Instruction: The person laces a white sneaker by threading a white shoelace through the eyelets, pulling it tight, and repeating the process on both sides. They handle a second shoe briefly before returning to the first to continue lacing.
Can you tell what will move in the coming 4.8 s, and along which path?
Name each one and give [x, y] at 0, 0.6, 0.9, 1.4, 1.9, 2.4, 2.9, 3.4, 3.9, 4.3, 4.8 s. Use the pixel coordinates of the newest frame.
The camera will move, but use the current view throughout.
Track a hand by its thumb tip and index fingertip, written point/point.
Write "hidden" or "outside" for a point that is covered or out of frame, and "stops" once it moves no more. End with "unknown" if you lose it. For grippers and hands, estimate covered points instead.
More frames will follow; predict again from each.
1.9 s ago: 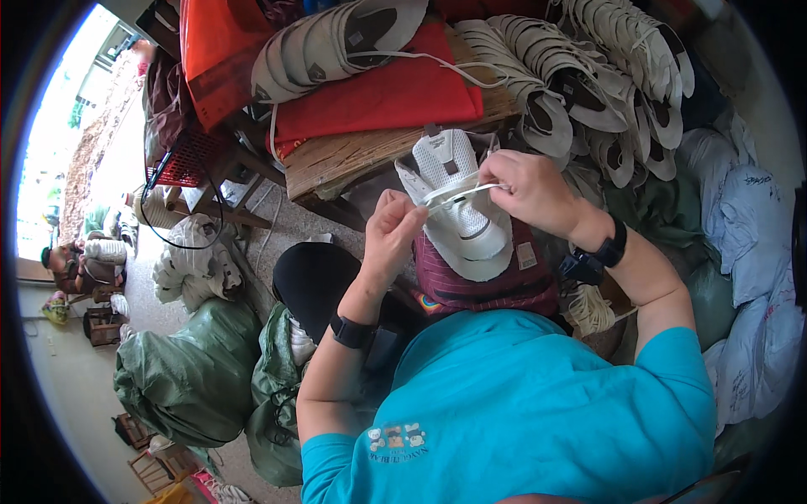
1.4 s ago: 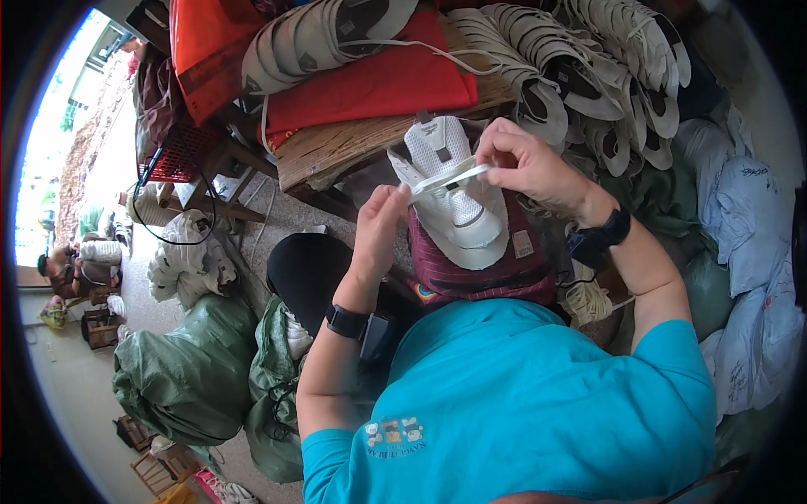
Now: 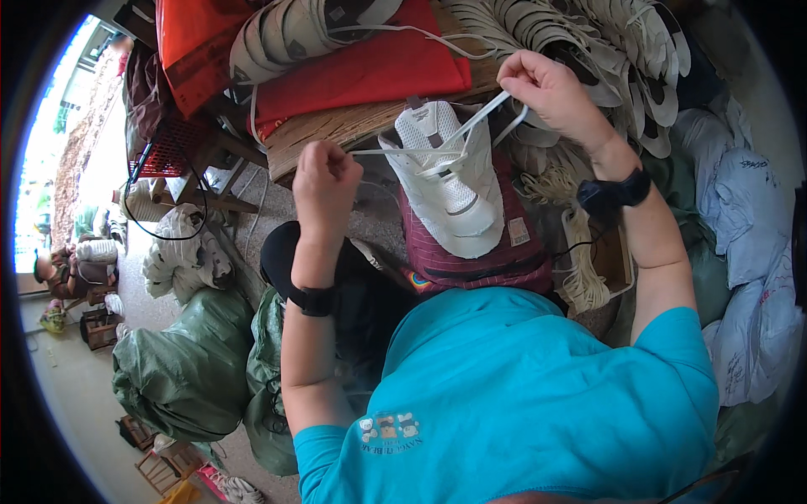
white shoelace: [441, 151] [435, 169] [430, 164] [430, 160] [437, 158] [440, 155] [441, 154] [441, 157] stops
left hand: [354, 161]/[343, 157] [379, 175]/[376, 171] [386, 171]/[384, 165] [345, 169]/[345, 161] [339, 184]/[343, 173] [260, 177]/[272, 172] [189, 213]/[192, 204] [268, 190]/[263, 171] [398, 172]/[403, 175] [403, 172]/[407, 182] [405, 173]/[398, 165]
right hand: [498, 93]/[496, 90] [463, 174]/[466, 166] [459, 161]/[460, 155] [484, 127]/[477, 122] [540, 92]/[523, 87] [558, 96]/[535, 117] [654, 115]/[640, 102] [604, 112]/[597, 103] [483, 152]/[485, 149] [495, 155]/[495, 155] [488, 141]/[495, 142]

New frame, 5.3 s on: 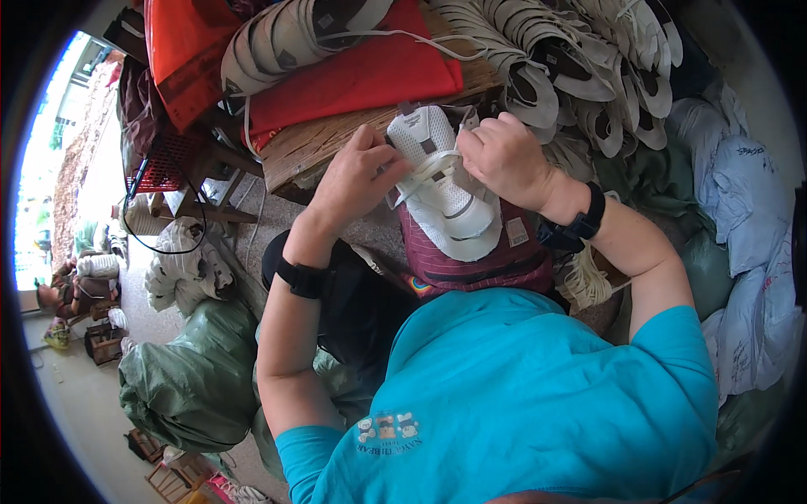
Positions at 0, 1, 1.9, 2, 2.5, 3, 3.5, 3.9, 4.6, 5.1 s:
white sneaker upper: [449, 189] [446, 189] [449, 192] [449, 192] [449, 193] [447, 192] [450, 191] [456, 206] [452, 191] [450, 192]
white shoelace: [434, 165] [439, 165] [435, 170] [436, 171] [434, 176] [424, 174] [425, 173] [434, 209] [437, 179] [432, 179]
left hand: [402, 171]/[394, 164] [364, 139]/[384, 141] [416, 154]/[424, 153] [419, 156]/[417, 153] [401, 159]/[395, 160] [353, 159]/[368, 148] [387, 166]/[381, 161] [428, 164]/[425, 142] [416, 158]/[414, 151] [423, 157]/[416, 150]
right hand: [471, 155]/[475, 150] [433, 98]/[429, 97] [439, 138]/[434, 126] [435, 141]/[428, 130] [432, 150]/[420, 140] [398, 143]/[393, 140] [371, 141]/[361, 134] [357, 206]/[340, 191] [448, 140]/[450, 135] [445, 146]/[446, 140]

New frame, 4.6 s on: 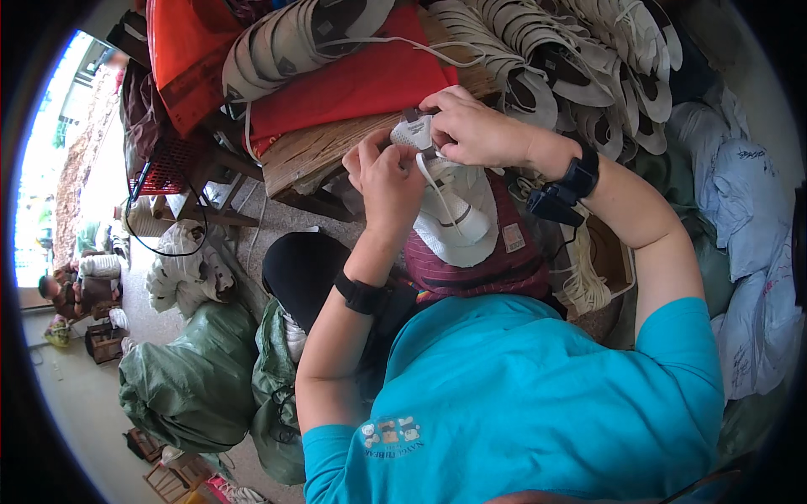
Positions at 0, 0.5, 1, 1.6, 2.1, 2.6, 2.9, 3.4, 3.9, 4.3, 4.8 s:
white shoelace: [435, 184] [430, 184] [417, 185] [424, 182] [424, 180] [424, 180] [425, 179] [447, 174] [428, 159] stops
left hand: [414, 163]/[412, 157] [421, 162]/[415, 155] [417, 167]/[411, 161] [416, 172]/[415, 164] [419, 171]/[417, 164] [421, 168]/[415, 162] [421, 170]/[416, 165] [420, 177]/[431, 165] [267, 198]/[248, 188] [392, 188]/[382, 179] [381, 186]/[372, 188]
right hand: [446, 146]/[448, 141] [443, 151]/[444, 146] [442, 163]/[442, 152] [442, 153]/[443, 150] [446, 154]/[444, 149] [441, 161]/[442, 150] [442, 160]/[443, 150] [442, 131]/[445, 128] [557, 75]/[557, 67] [448, 140]/[454, 130] [448, 125]/[444, 122]

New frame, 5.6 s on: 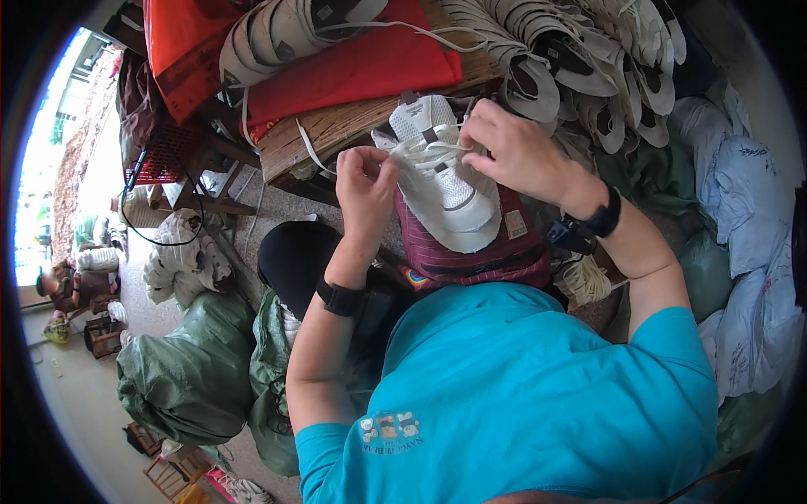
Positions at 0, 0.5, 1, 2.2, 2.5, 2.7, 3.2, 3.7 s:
left hand: [390, 160]/[377, 154] [397, 155]/[388, 152] [360, 149]/[357, 148] [327, 202]/[332, 217] [283, 181]/[296, 182] [311, 143]/[319, 122] [299, 172]/[311, 174] [203, 227]/[209, 213]
right hand: [471, 151]/[473, 139] [461, 154]/[469, 147] [460, 154]/[462, 143] [456, 122]/[445, 109] [475, 135]/[478, 137] [466, 132]/[472, 136] [495, 99]/[490, 95] [617, 88]/[605, 69]

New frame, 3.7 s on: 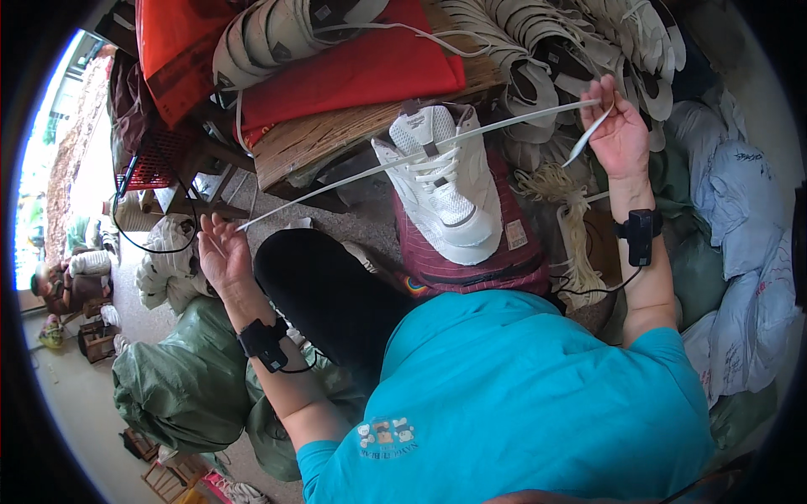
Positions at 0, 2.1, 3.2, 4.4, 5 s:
left hand: [197, 233]/[203, 219] [393, 162]/[393, 147] [412, 87]/[411, 96] [383, 106]/[377, 112] [327, 113]/[332, 125]
right hand: [621, 98]/[609, 78] [475, 132]/[475, 122] [462, 133]/[456, 118] [478, 153]/[471, 124] [388, 147]/[388, 147]

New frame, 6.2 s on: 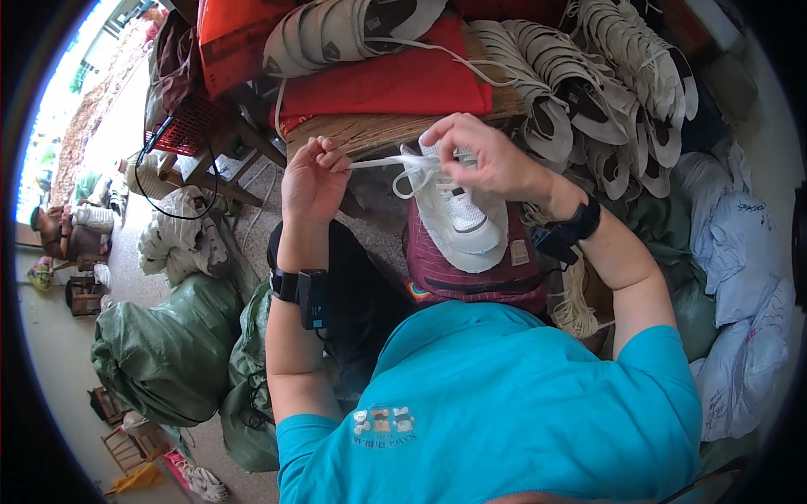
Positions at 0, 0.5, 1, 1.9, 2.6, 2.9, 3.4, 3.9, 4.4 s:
white sneaker upper: [459, 205] [459, 200] [460, 199] [463, 202] [457, 199] [461, 199] [464, 195] [518, 166] [553, 49]
white shoelace: [422, 170] [449, 162] [453, 165] [453, 168] [451, 164] [454, 163] [462, 173] [476, 206] [525, 67]
left hand: [313, 138]/[317, 142] [380, 147]/[389, 142] [393, 159]/[391, 138] [410, 157]/[401, 138] [417, 145]/[410, 150] [395, 119]/[400, 122] [408, 143]/[411, 128] [441, 109]/[451, 92] [444, 57]/[448, 49]
right hand: [447, 173]/[447, 161] [535, 105]/[529, 98] [507, 142]/[501, 137] [490, 147]/[487, 135] [462, 136]/[478, 139] [462, 102]/[465, 109] [496, 121]/[471, 128] [625, 101]/[500, 102] [576, 3]/[525, 17]

